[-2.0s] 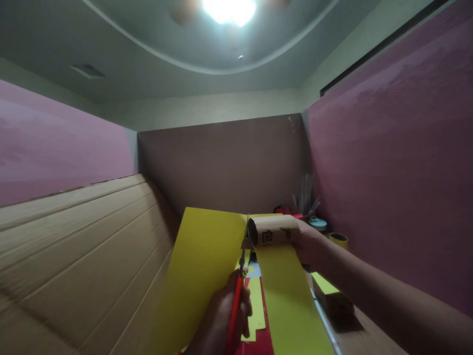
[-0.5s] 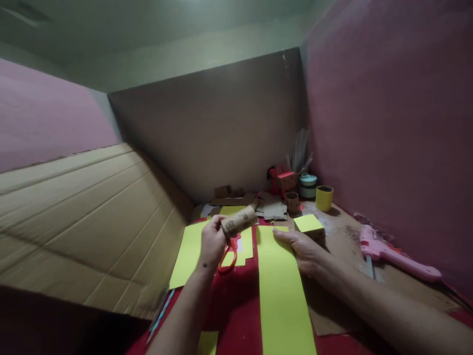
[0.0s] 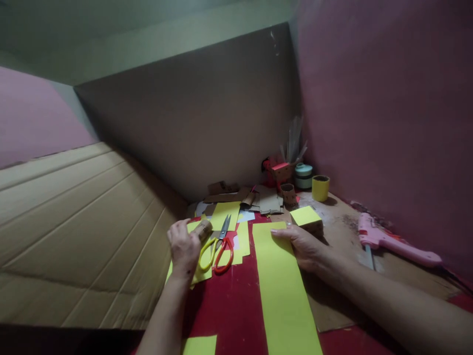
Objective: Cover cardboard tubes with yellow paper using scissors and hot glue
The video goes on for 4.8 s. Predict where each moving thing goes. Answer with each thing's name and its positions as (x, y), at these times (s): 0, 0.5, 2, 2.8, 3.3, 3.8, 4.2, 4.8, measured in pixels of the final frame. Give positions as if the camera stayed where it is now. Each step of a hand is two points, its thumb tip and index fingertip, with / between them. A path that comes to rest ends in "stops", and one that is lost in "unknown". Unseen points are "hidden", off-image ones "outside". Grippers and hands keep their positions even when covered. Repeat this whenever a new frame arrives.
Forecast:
printed cardboard tube: (202, 232) (202, 236) hidden (249, 238) (251, 230) stops
yellow paper strip: (282, 284) (267, 263) (251, 239) (256, 250) (257, 244) (256, 240) stops
left hand: (199, 224)/(195, 219) (258, 242)/(260, 245) unknown
right hand: (270, 234)/(264, 232) (266, 242)/(258, 239) (263, 247)/(265, 248) (267, 244)/(262, 248) (272, 241)/(267, 242) (267, 242)/(263, 245) (264, 249)/(258, 242) (266, 251)/(260, 246)

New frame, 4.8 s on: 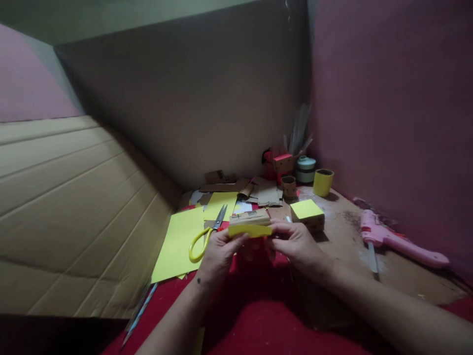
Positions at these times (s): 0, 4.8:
printed cardboard tube: (249, 219) (259, 232)
yellow paper strip: (250, 231) (263, 249)
pink hot glue gun: (394, 240) (340, 271)
left hand: (252, 235)/(254, 232) (262, 256)/(273, 245)
right hand: (263, 243)/(257, 238) (333, 277)/(305, 247)

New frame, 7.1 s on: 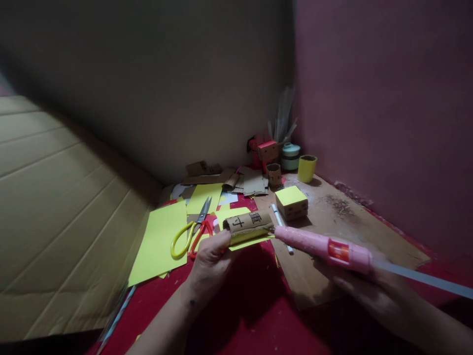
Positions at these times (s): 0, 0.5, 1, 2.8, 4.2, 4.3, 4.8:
printed cardboard tube: (248, 224) (247, 223) (246, 223) (237, 212) (245, 215) stops
yellow paper strip: (251, 241) (250, 240) (249, 240) (239, 227) (245, 230) stops
pink hot glue gun: (327, 248) (331, 248) (333, 247) hidden (357, 216) stops
left hand: (248, 247)/(257, 229) (245, 245)/(256, 234) (246, 245)/(256, 232) (239, 238)/(238, 220) (247, 232)/(248, 225) stops

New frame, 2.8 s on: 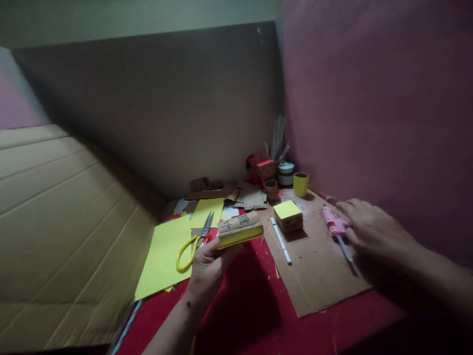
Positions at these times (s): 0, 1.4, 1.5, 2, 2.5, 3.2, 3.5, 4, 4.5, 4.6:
left hand: (241, 248)/(241, 231) (249, 242)/(249, 236) (248, 243)/(249, 236) (248, 243)/(247, 235) (247, 241)/(245, 230) (244, 242)/(243, 233) (245, 244)/(243, 234) (232, 235)/(233, 235) (232, 237)/(235, 239) (233, 238)/(236, 241)

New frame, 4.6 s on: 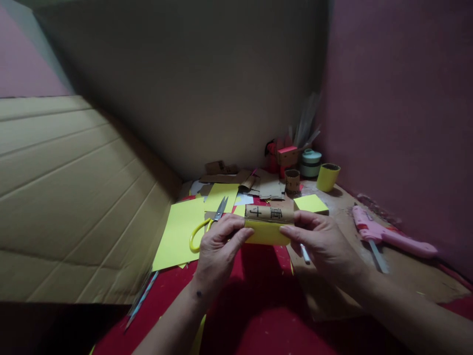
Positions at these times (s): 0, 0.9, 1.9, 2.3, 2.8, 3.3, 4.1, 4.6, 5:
printed cardboard tube: (269, 213) (261, 219) (261, 220) (266, 217) (264, 215) (252, 210) (253, 205) (257, 207) (256, 208)
yellow paper strip: (267, 233) (262, 240) (259, 241) (264, 240) (264, 235) (252, 231) (255, 219) stops
left hand: (251, 229)/(255, 232) (253, 229)/(255, 226) (253, 229)/(257, 219) (252, 229)/(261, 217) (253, 233)/(255, 227) (241, 223)/(242, 225) (245, 223)/(248, 221) (250, 225)/(253, 226) (248, 224)/(252, 223)
right hand: (279, 229)/(274, 218) (275, 234)/(271, 226) (264, 229)/(258, 209) (270, 227)/(263, 209) (272, 223)/(262, 207) (268, 231)/(263, 219) (267, 219)/(264, 213) (273, 217)/(269, 213) (268, 219)/(265, 214)

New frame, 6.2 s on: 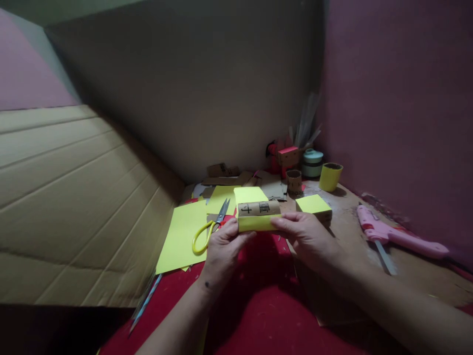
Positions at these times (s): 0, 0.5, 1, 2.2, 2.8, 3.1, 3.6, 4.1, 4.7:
printed cardboard tube: (259, 210) (262, 212) (259, 214) (255, 218) stops
yellow paper strip: (257, 221) (260, 212) (258, 207) (254, 210) (255, 211) (255, 211) (259, 214) (255, 216) (255, 214)
left hand: (256, 232)/(259, 227) (257, 234)/(259, 227) (254, 231)/(256, 228) (257, 237)/(256, 234) (260, 241)/(259, 235) (260, 236)/(259, 231) (259, 238)/(261, 240) (256, 234)/(255, 225) (245, 240)/(251, 220)
right hand: (269, 220)/(263, 219) (268, 222)/(260, 212) (267, 228)/(260, 212) (266, 233)/(256, 220) (270, 237)/(273, 249) (270, 232)/(267, 239) (272, 220)/(264, 212) (266, 225)/(257, 214) (266, 225)/(256, 213)

